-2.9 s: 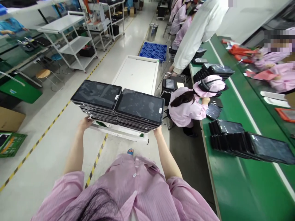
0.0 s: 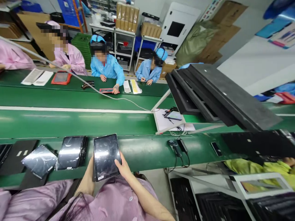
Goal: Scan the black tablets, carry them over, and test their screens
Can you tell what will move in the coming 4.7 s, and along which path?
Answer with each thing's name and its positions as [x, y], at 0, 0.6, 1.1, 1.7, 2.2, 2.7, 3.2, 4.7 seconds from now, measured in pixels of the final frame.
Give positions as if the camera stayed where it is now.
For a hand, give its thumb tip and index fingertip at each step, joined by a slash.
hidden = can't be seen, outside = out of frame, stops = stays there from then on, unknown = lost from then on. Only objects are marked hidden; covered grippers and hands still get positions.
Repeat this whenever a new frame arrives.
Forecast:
small stack of black tablets: [107, 157] [143, 152] [143, 152] [144, 153] [145, 155] [144, 152] [144, 152] [143, 149]
right hand: [115, 160]/[117, 149] [151, 153]/[149, 146] [150, 161]/[151, 147] [149, 170]/[153, 152] [150, 170]/[152, 152] unknown

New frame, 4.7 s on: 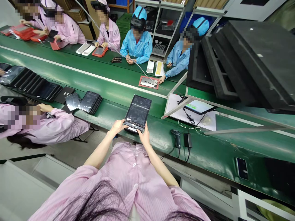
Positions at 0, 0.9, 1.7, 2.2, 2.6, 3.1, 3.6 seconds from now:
small stack of black tablets: [138, 114] [138, 113] [138, 113] [138, 112] [138, 112] [140, 111] [144, 109]
left hand: [127, 127]/[127, 123] [128, 128]/[128, 120] [128, 131]/[128, 121] [127, 128]/[129, 120] [128, 126]/[128, 120] [129, 107]/[129, 107] [130, 109]/[128, 108]
right hand: [138, 129]/[146, 121] [136, 129]/[146, 120] [134, 132]/[145, 121] [135, 130]/[144, 120] [136, 128]/[145, 120] [150, 137]/[152, 130] [174, 142]/[176, 141]

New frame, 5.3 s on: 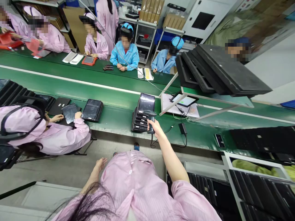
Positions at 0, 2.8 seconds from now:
black handheld barcode scanner: [150, 118] [151, 126]
right hand: [146, 120]/[149, 120] [146, 127]/[150, 127]

